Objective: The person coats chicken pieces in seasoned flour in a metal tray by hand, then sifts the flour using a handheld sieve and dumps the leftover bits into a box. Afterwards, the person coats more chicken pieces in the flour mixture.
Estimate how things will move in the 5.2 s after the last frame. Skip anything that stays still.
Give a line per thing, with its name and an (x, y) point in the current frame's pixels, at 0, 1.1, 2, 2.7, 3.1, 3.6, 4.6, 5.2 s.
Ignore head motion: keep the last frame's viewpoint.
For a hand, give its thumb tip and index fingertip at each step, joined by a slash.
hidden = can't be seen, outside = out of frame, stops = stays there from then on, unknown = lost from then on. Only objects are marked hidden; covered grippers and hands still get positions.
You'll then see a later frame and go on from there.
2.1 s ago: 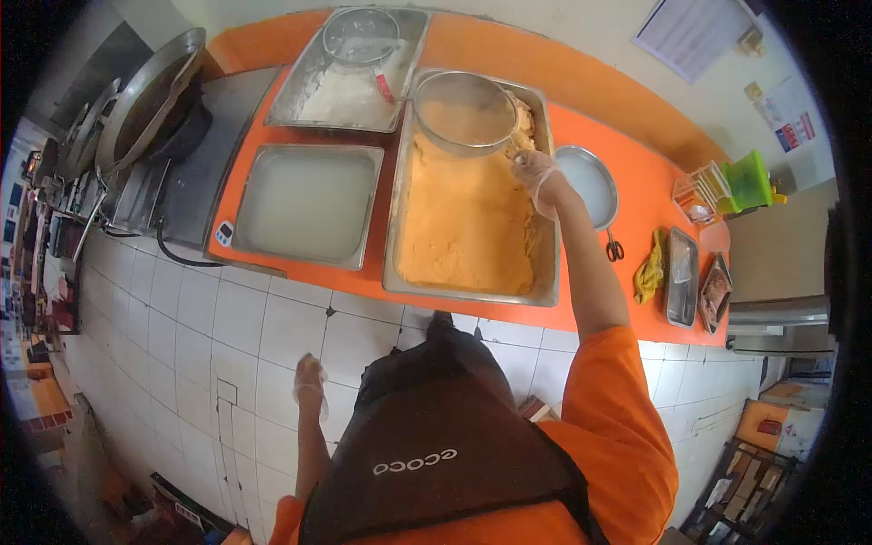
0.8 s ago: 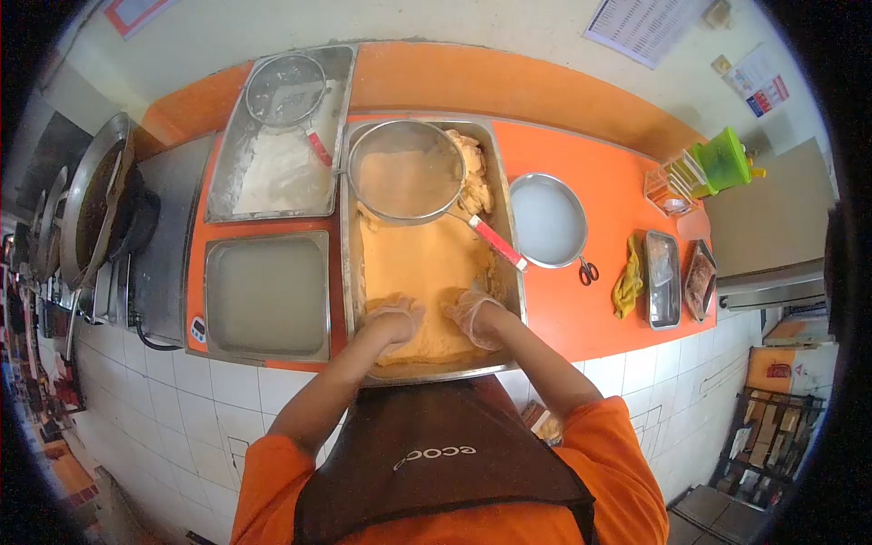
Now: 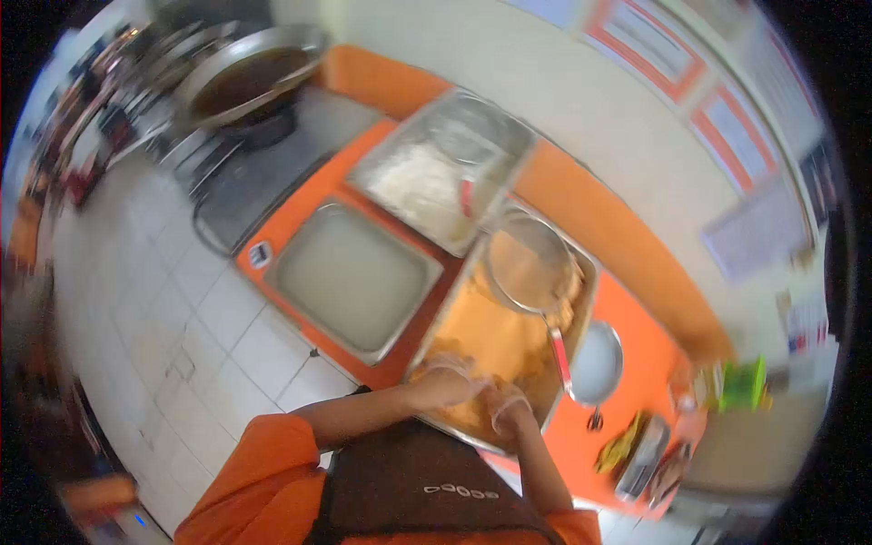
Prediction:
left hand: (477, 383)/(471, 368) (453, 376)/(455, 379) (474, 374)/(459, 378) (507, 338)/(500, 340) (547, 242)/(541, 251) (485, 347)/(480, 338) (447, 383)/(447, 384) (470, 348)/(471, 328)
right hand: (491, 391)/(492, 392) (440, 390)/(445, 392) (498, 375)/(484, 384) (522, 348)/(503, 361) (567, 261)/(557, 269) (495, 380)/(494, 382) (493, 347)/(492, 344) (453, 376)/(451, 373)

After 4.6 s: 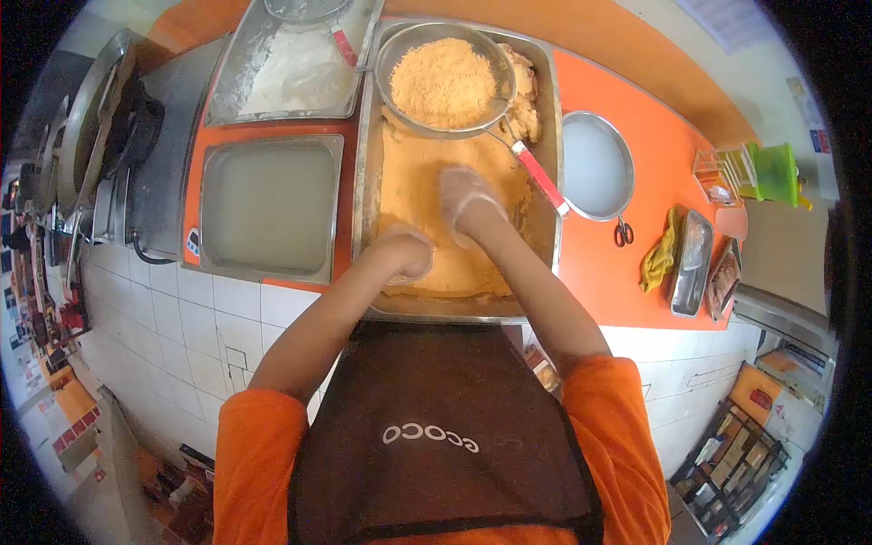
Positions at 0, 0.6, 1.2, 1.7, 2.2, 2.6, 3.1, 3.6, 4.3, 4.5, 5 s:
left hand: (413, 262)/(418, 260) (413, 212)/(406, 187) (440, 264)/(438, 260) (447, 235)/(450, 245) (456, 77)/(455, 97) (418, 97)/(423, 111) (422, 185)/(412, 166) (417, 207)/(416, 199) (447, 255)/(449, 266) (448, 239)/(451, 252) (442, 52)/(457, 62)
right hand: (449, 194)/(448, 191) (419, 249)/(419, 245) (469, 266)/(460, 259) (457, 237)/(453, 244) (482, 86)/(473, 93) (486, 162)/(482, 145) (438, 213)/(438, 209) (465, 243)/(462, 242) (443, 257)/(436, 257) (460, 252)/(451, 253) (481, 94)/(477, 89)

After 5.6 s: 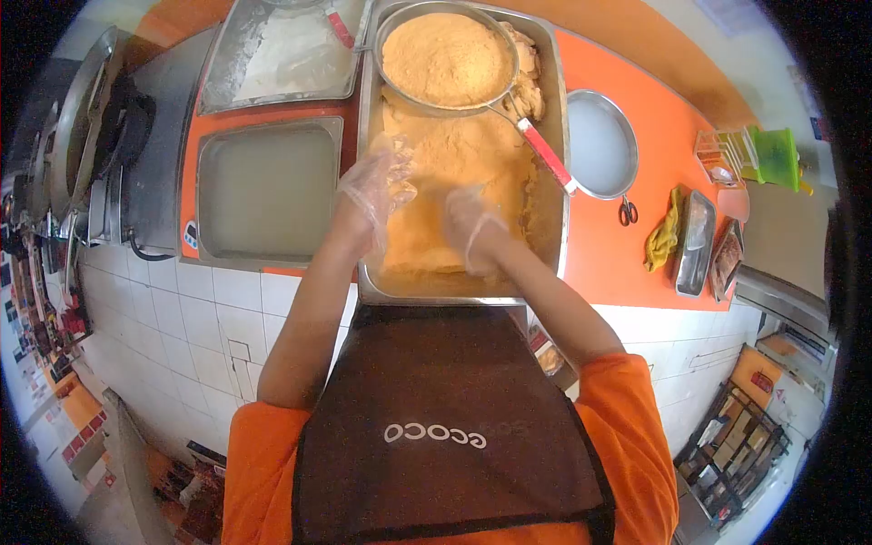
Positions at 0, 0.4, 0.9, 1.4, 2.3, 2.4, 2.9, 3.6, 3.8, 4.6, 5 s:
left hand: (386, 147)/(399, 145) (333, 157)/(365, 147) (353, 163)/(377, 156) (434, 218)/(428, 210) (460, 176)/(462, 189) (468, 120)/(469, 133) (401, 96)/(419, 103) (387, 194)/(392, 176) (379, 189)/(392, 176) (428, 207)/(426, 206) (432, 252)/(428, 251)
right hand: (455, 221)/(458, 212) (418, 192)/(421, 187) (406, 253)/(407, 254) (482, 229)/(476, 219) (467, 191)/(457, 190) (479, 137)/(467, 132) (508, 183)/(507, 178) (469, 205)/(473, 204) (436, 188)/(438, 182) (462, 237)/(460, 234) (487, 258)/(486, 254)

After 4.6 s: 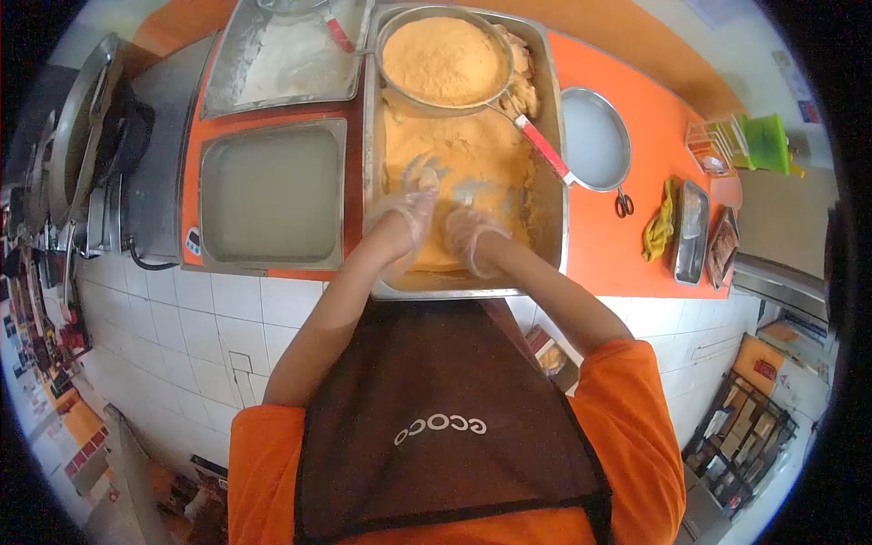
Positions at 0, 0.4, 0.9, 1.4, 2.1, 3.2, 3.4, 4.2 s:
left hand: (434, 202)/(431, 202) (436, 249)/(433, 249) (460, 228)/(466, 233) (430, 27)/(451, 43) (396, 158)/(414, 161) (387, 168)/(409, 171) (391, 162)/(417, 165) (388, 165)/(413, 164)
right hand: (466, 233)/(464, 231) (490, 253)/(489, 250) (450, 235)/(450, 243) (484, 69)/(477, 66) (499, 260)/(499, 248) (455, 225)/(451, 214) (413, 250)/(413, 249) (457, 96)/(450, 102)

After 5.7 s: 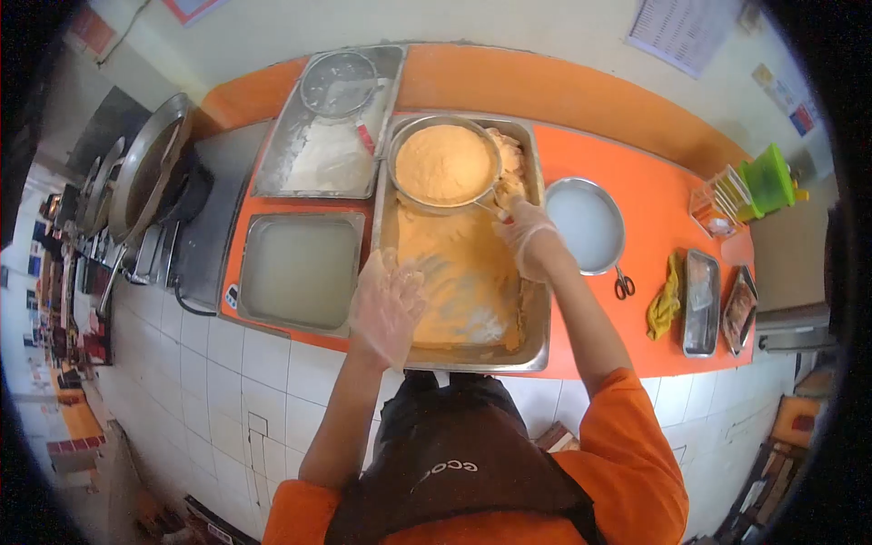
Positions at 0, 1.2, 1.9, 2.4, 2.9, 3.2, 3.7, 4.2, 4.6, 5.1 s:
metal sieve with red handle: (444, 162) (454, 300) (451, 290) (452, 276) (450, 284) (446, 271) (437, 302) (443, 287) (446, 281) (442, 332)
left hand: (365, 270)/(396, 255) (285, 482)/(295, 466) (314, 503)/(326, 490) stops
right hand: (505, 223)/(515, 213) (446, 382)/(455, 383) (448, 388)/(452, 386) (459, 379)/(462, 374) (449, 369)/(454, 365) (453, 363)/(457, 361) (437, 375)/(444, 378) (440, 369)/(455, 370) (444, 370)/(448, 364) (442, 398)/(446, 403)

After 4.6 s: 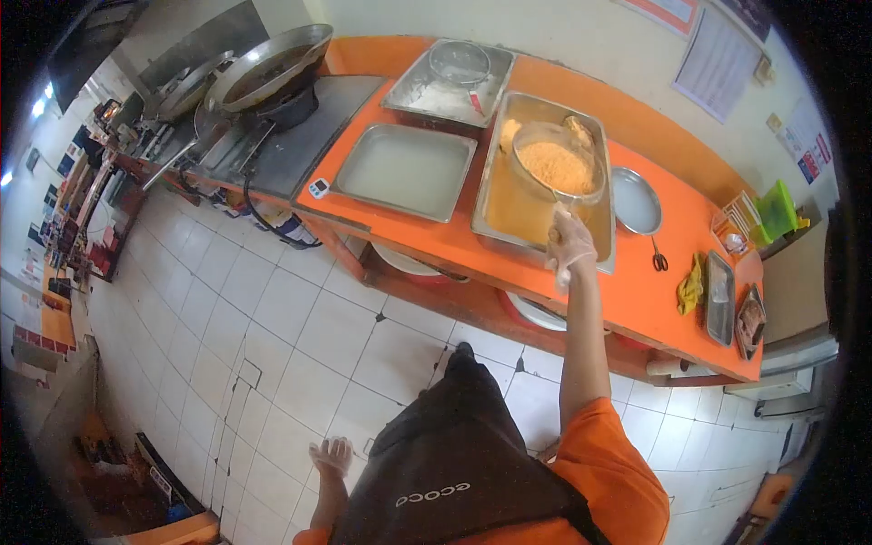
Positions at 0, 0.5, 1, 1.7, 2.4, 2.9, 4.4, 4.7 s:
right hand: (550, 227)/(556, 219) (570, 206)/(567, 222) (559, 214)/(555, 223) (565, 209)/(559, 215) (555, 219)/(551, 220) (577, 227)/(567, 229) (571, 210)/(559, 213) (571, 209)/(568, 216)

